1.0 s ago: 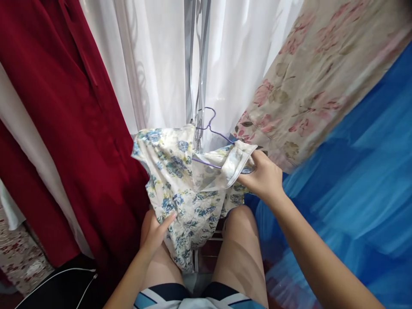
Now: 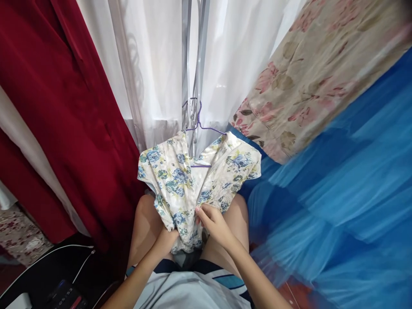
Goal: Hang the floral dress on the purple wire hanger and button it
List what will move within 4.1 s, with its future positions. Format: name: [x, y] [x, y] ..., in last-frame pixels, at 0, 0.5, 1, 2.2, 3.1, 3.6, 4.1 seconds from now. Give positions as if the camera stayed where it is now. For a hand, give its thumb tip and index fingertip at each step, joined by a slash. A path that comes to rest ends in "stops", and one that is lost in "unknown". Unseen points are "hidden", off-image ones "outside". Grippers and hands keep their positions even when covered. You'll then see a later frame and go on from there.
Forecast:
white and blue floral dress: [194, 191] [194, 190] [198, 188] [195, 178] [219, 180] [228, 200] [222, 223]
left hand: [185, 226]/[184, 212] [169, 214]/[159, 204] [199, 224]/[201, 224] [156, 130]/[157, 133] [208, 178]/[208, 184] [226, 199]/[228, 206] [186, 212]/[181, 216]
right hand: [197, 208]/[199, 221] [199, 216]/[200, 221] [205, 202]/[203, 208] [196, 163]/[198, 167] [217, 195]/[219, 199] [205, 226]/[199, 210] [245, 207]/[234, 200]

